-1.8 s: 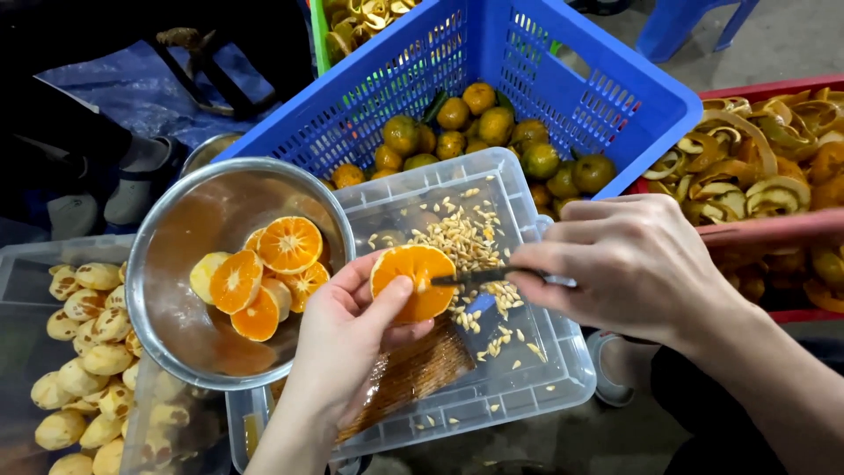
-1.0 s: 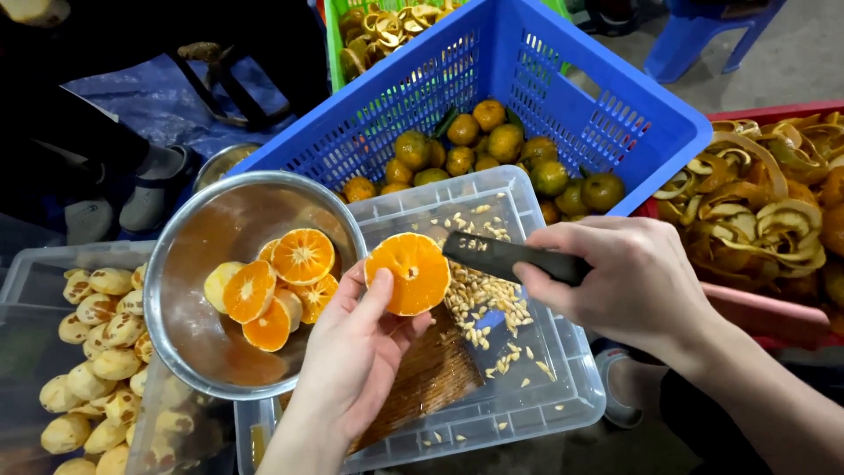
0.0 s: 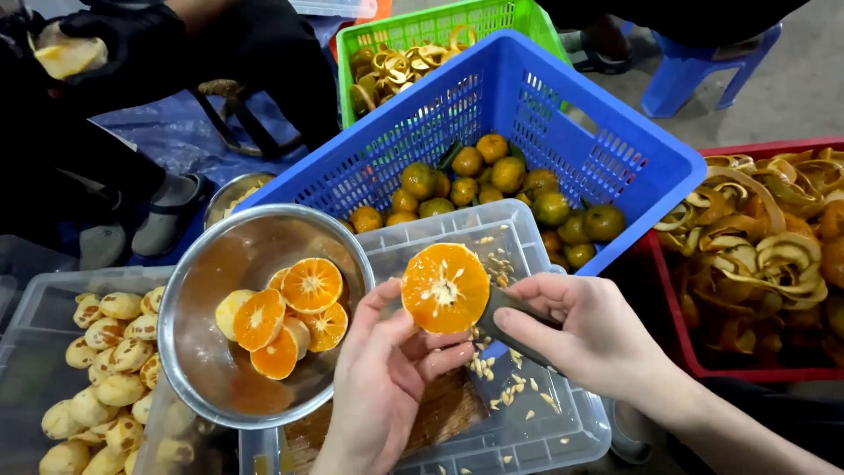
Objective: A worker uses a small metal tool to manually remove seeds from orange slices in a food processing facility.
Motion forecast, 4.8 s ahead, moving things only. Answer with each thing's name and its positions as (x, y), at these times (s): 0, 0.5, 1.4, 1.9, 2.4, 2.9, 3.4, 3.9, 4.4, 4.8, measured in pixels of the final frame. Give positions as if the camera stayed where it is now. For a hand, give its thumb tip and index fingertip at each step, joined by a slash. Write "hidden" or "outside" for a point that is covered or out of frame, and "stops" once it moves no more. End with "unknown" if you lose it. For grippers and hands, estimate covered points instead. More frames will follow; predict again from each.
round orange slice: (444, 288) (431, 312) (435, 325) (441, 331) (443, 328) (437, 320) (433, 320) (432, 317) (422, 312) (425, 310)
knife with dark blade and pink handle: (521, 321) (514, 284) (506, 316) (512, 309) (518, 302) (520, 301) (517, 304) (510, 305) (525, 292) (519, 302)
left hand: (407, 314)/(403, 291) (423, 313)/(424, 292) (429, 317)/(419, 282) (436, 327)/(431, 290) (437, 324)/(428, 285) (428, 318)/(430, 290) (433, 319)/(418, 302) (428, 315)/(419, 301) (404, 303)/(408, 292) (420, 309)/(403, 298)
right hand: (500, 319)/(500, 313) (528, 287)/(522, 271) (517, 313)/(520, 314) (521, 304)/(527, 309) (532, 290)/(535, 304) (530, 293)/(532, 298) (524, 300)/(527, 296) (521, 297)/(527, 302) (535, 292)/(533, 283) (530, 301)/(526, 290)

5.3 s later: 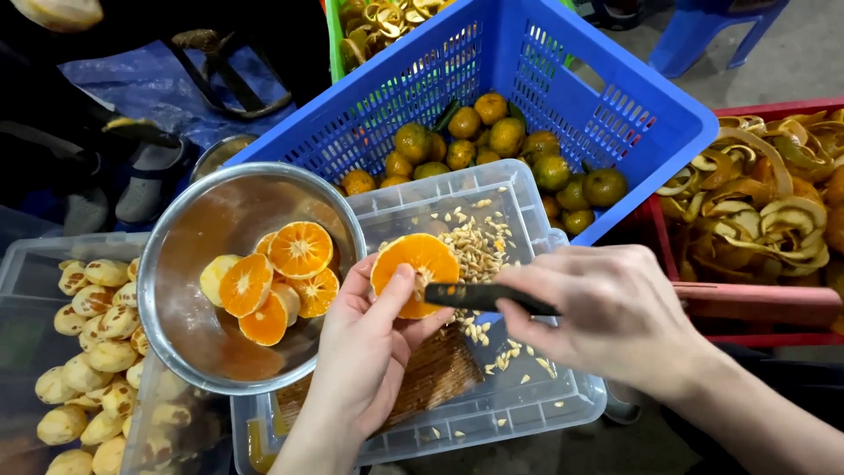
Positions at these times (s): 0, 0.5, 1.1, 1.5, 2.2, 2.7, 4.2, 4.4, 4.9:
knife with dark blade and pink handle: (501, 297) (503, 274) (511, 269) (511, 269) (517, 265) (512, 276) (503, 302) (514, 268) (512, 274)
left hand: (406, 268)/(396, 258) (414, 273)/(411, 264) (419, 279)/(415, 255) (423, 281)/(405, 273) (422, 281)/(406, 269) (416, 275)/(409, 263) (425, 277)/(403, 261) (416, 274)/(410, 263) (422, 282)/(405, 263)
right hand: (505, 297)/(497, 282) (498, 280)/(507, 266) (503, 275)/(518, 262) (510, 272)/(513, 257) (516, 260)/(525, 261) (509, 276)/(519, 273) (501, 304)/(505, 296) (513, 266)/(525, 267) (510, 278)/(517, 265)

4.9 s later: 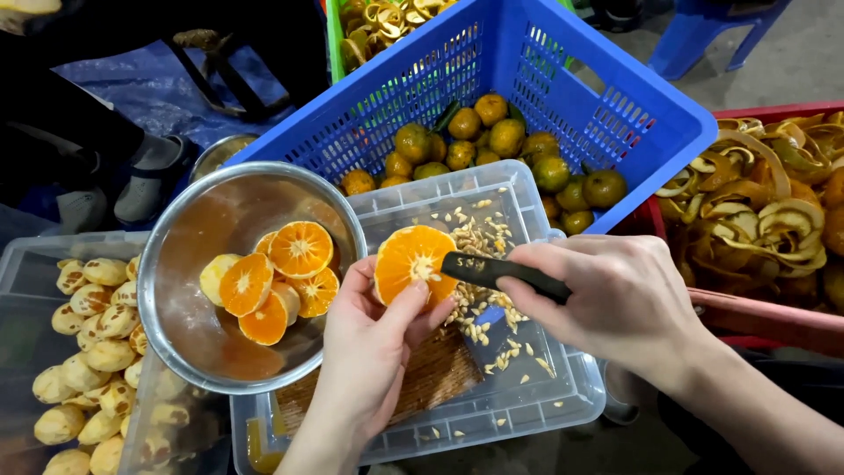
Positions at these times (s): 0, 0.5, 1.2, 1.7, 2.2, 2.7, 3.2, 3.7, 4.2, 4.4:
round orange slice: (417, 267) (425, 267) (426, 267) (428, 272) (424, 274) (423, 274) (421, 270) (414, 274) (330, 249) (268, 268)
knife with dark blade and pink handle: (512, 274) (504, 297) (491, 274) (496, 259) (506, 269) (526, 251) (509, 270) (520, 246) (476, 285) (452, 337)
left hand: (422, 282)/(404, 262) (426, 288)/(406, 263) (430, 287)/(418, 253) (432, 295)/(421, 252) (433, 285)/(409, 260) (396, 275)/(405, 253) (414, 304)/(405, 247) (403, 301)/(392, 248) (319, 273)/(312, 224) (251, 285)/(247, 244)
right hand: (509, 278)/(517, 265) (504, 298)/(505, 288) (495, 280)/(513, 280) (507, 259)/(521, 266) (503, 275)/(512, 269) (525, 260)/(537, 243) (509, 281)/(512, 270) (524, 262)/(528, 239) (492, 300)/(490, 282) (463, 351)/(466, 328)

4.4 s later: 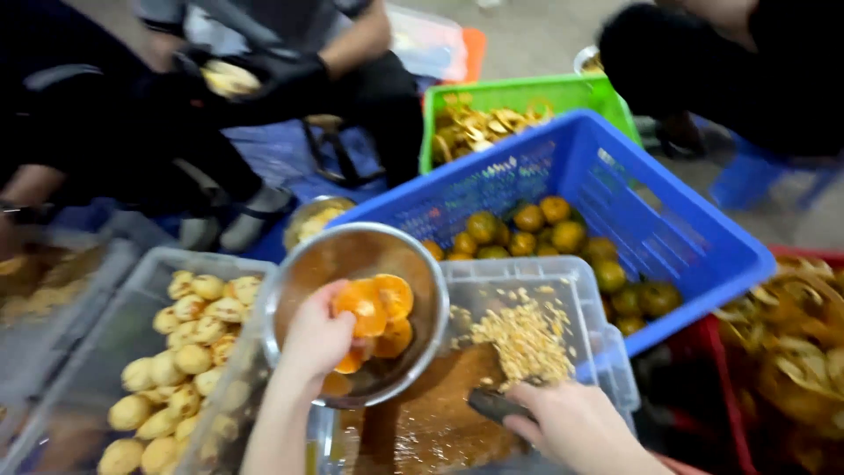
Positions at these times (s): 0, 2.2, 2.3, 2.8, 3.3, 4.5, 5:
round orange slice: (359, 307) (346, 330) stops
knife with dark blade and pink handle: (501, 406) (560, 354) (555, 376) (510, 419) (499, 457) (491, 455) (504, 461)
peeled whole orange: hidden hidden (413, 434) (464, 418) stops
right hand: (510, 423)/(515, 401) (564, 419)/(566, 379) (563, 457)/(562, 393) outside/(546, 469) outside outside outside

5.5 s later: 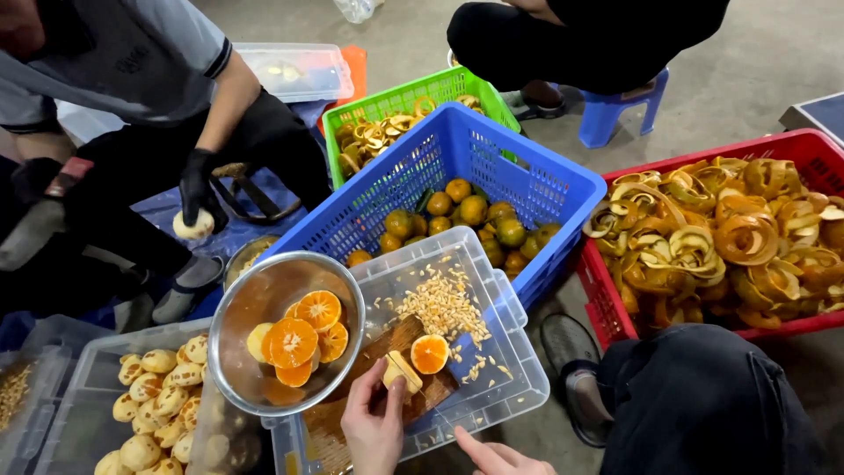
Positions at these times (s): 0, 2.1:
right hand: outside/(453, 433) (524, 452)/(484, 449)

